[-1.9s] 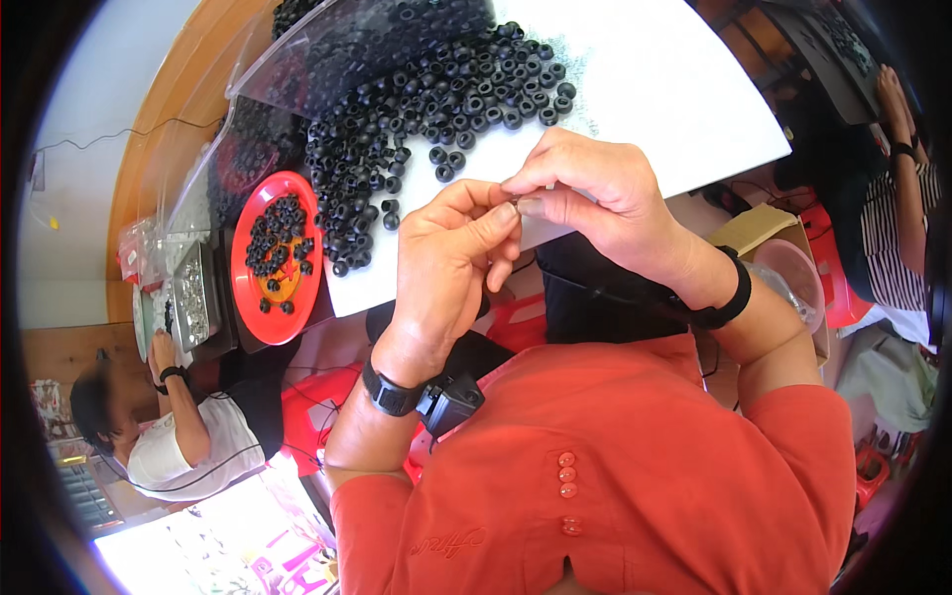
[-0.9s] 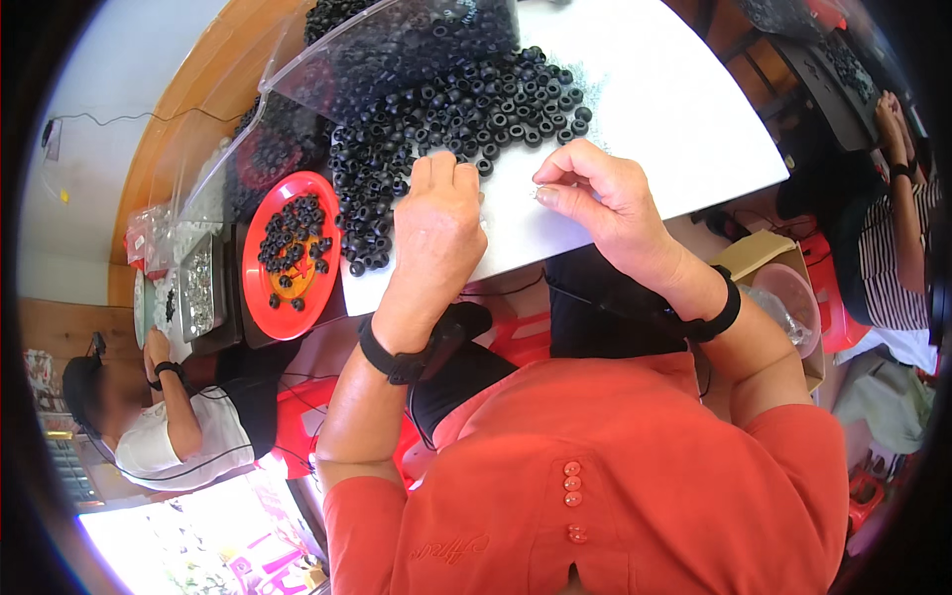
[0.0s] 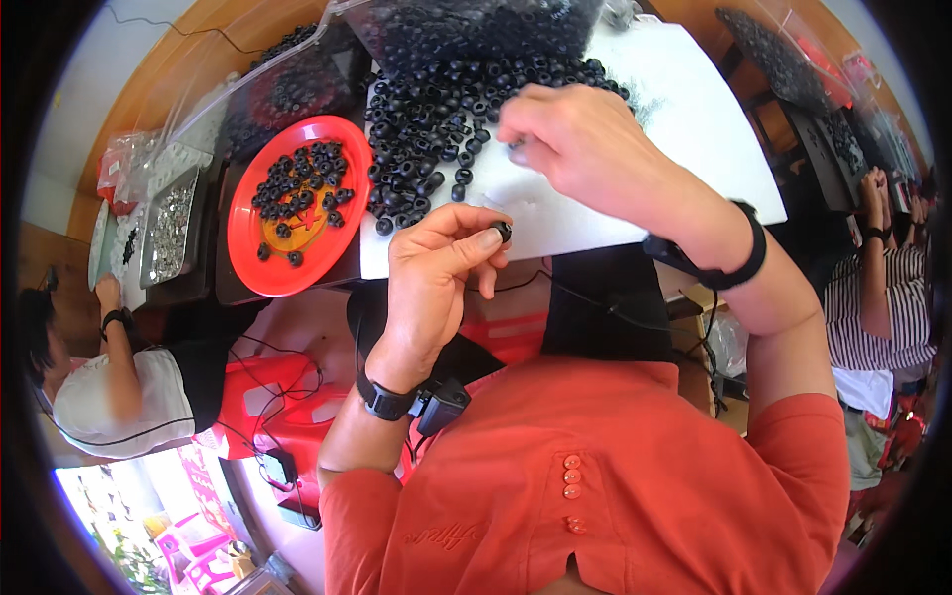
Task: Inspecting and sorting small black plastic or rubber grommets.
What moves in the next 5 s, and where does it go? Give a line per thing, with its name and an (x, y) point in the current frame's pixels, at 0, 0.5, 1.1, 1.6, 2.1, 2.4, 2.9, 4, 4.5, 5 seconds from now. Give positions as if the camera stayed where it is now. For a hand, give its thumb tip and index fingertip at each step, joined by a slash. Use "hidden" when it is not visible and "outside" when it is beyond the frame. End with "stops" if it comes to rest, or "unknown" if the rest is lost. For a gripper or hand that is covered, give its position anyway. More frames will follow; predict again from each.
black round grommet: (501, 231) (498, 208) (489, 189) (492, 196) (496, 198) (497, 199) (500, 203) (537, 190) (524, 181) (530, 190)
small black plastic plunger: hidden hidden hidden hidden hidden hidden (592, 197) (581, 175) (528, 168) (534, 171)
left hand: (488, 226)/(501, 217) (485, 201)/(508, 197) (483, 190)/(494, 177) (491, 199)/(498, 182) (494, 204)/(503, 188) (497, 204)/(504, 190) (502, 214)/(505, 196) (525, 191)/(532, 176) (514, 184)/(523, 169) (519, 190)/(528, 178)
right hand: (522, 156)/(510, 136) (523, 150)/(480, 132) (558, 112)/(548, 102) (554, 128)/(537, 121) (553, 131)/(538, 127) (560, 130)/(541, 117) (611, 199)/(598, 192) (583, 186)/(590, 177) (534, 177)/(531, 173) (540, 172)/(540, 167)

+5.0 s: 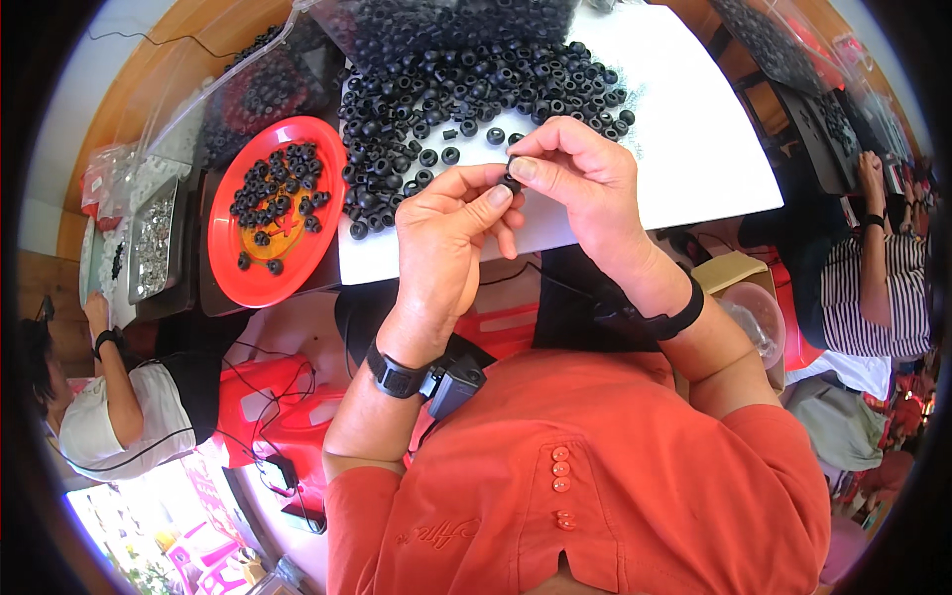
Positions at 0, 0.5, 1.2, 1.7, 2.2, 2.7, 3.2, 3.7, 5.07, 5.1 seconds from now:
black round grommet: (510, 184) (507, 185) (515, 191) (515, 184) (530, 206) (529, 208) (529, 215) (546, 196) (523, 208) (526, 206)
small black plastic plunger: (513, 164) (513, 176) (520, 186) hidden hidden hidden hidden hidden hidden hidden
left hand: (499, 185)/(508, 171) (502, 190)/(507, 176) (509, 195)/(509, 184) (506, 186)/(520, 188) (525, 200)/(530, 209) (524, 203)/(528, 213) (522, 202)/(525, 217) (546, 201)/(551, 209) (514, 200)/(522, 203) (514, 200)/(523, 203)
right hand: (520, 165)/(520, 159) (524, 182)/(525, 176) (530, 203)/(541, 189) (511, 189)/(537, 177) (515, 220)/(547, 195) (517, 221)/(546, 203) (514, 222)/(538, 209) (538, 219)/(564, 198) (520, 216)/(545, 202) (521, 212)/(546, 198)

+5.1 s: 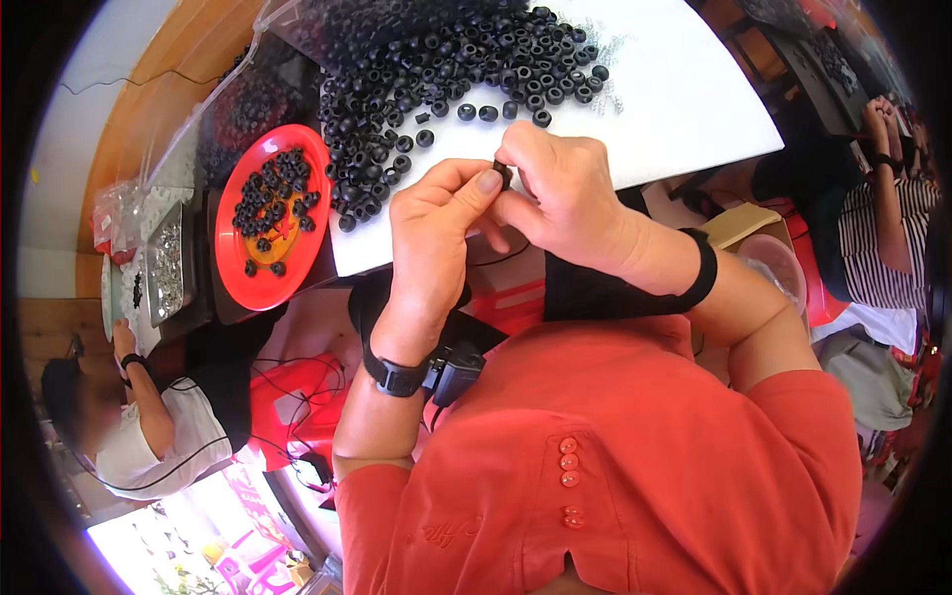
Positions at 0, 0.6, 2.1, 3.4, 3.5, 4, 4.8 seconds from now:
black round grommet: (501, 176) (530, 164) hidden hidden hidden hidden (534, 177)
left hand: (487, 171)/(499, 174) (514, 203)/(524, 178) (521, 171)/(510, 170) (524, 175)/(517, 173) (519, 176)/(511, 172) (521, 171)/(514, 168) (534, 183)/(534, 167)
right hand: (499, 182)/(519, 165) (535, 170)/(531, 154) (541, 161)/(538, 150) (545, 161)/(543, 159) (544, 155)/(540, 160) (534, 163)/(541, 156) (644, 151)/(647, 106)

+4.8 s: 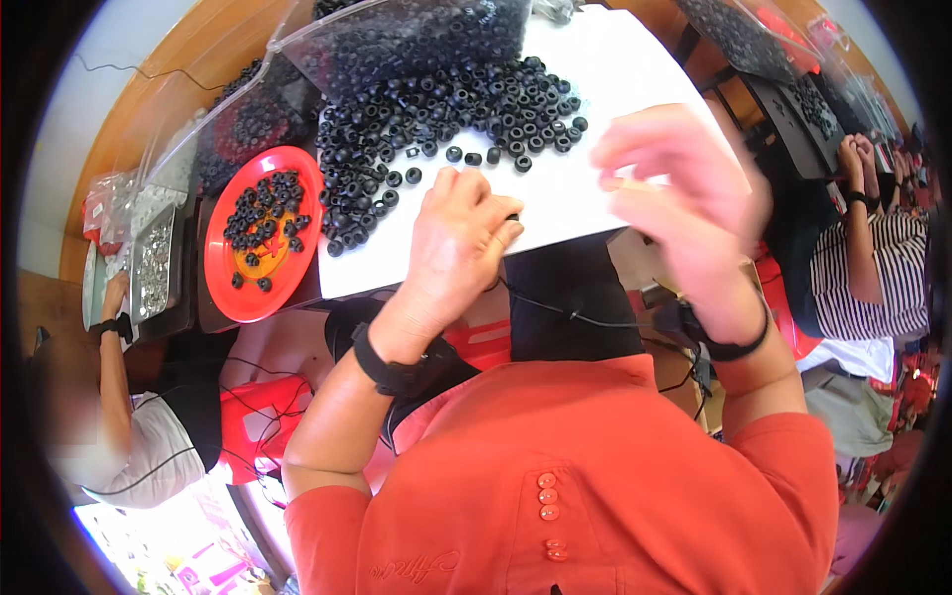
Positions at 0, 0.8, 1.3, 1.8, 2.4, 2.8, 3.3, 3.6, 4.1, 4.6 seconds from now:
tortoiseshell eyeglasses: hidden hidden hidden hidden (534, 285) (530, 293) (687, 255) (728, 274) (723, 291) (717, 291)
left hand: (511, 224)/(512, 210) (272, 219)/(262, 198) outside (429, 517)/(415, 453) (445, 339)/(467, 313) (466, 301)/(475, 297) (459, 259)/(478, 138) (471, 297)/(529, 142) (517, 355)/(608, 214) (473, 456)/(578, 346)

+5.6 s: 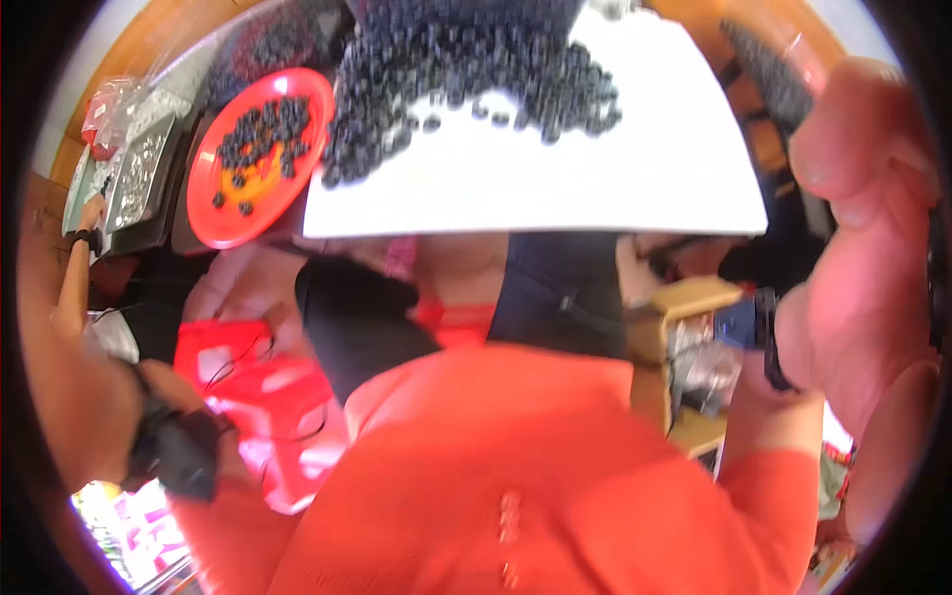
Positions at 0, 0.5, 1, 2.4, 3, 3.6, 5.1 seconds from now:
small metal spring: hidden hidden hidden hidden (563, 145) (542, 142) (544, 142)
right hand: (794, 283)/(810, 185) (798, 133)/(799, 54) (785, 117)/(800, 78) (615, 157)/(623, 147) (573, 146)/(572, 139) (556, 139)/(553, 134) (557, 140)/(555, 116)

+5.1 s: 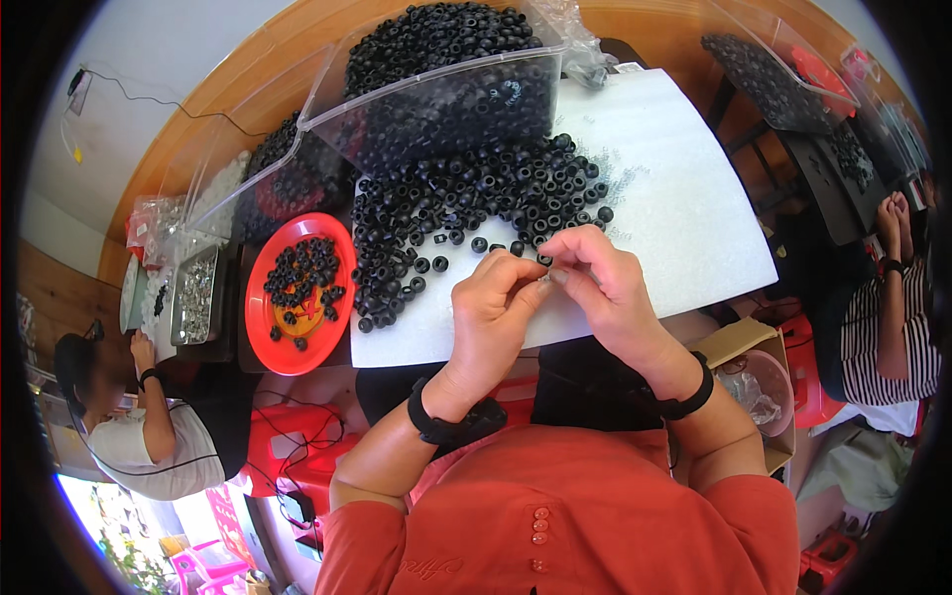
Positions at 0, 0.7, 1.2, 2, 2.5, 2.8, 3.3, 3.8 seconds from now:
small metal spring: (547, 275) (526, 277) (536, 298) (537, 294) (537, 296) (539, 292) (536, 291) hidden
black round grommet: (497, 248) (497, 248) (497, 248) (497, 248) (497, 248) (497, 248) (500, 275) (498, 311)
left hand: (543, 283)/(541, 275) (516, 280)/(519, 270) (525, 295)/(536, 300) (533, 299)/(532, 295) (529, 301)/(537, 308) (517, 287)/(515, 279) (500, 285)/(500, 267) (507, 321)/(507, 302)
right hand: (559, 271)/(552, 252) (581, 273)/(563, 261) (546, 305)/(540, 294) (550, 292)/(544, 286) (547, 296)/(542, 285) (547, 297)/(543, 289) (542, 295)/(538, 285) (523, 304)/(519, 301)

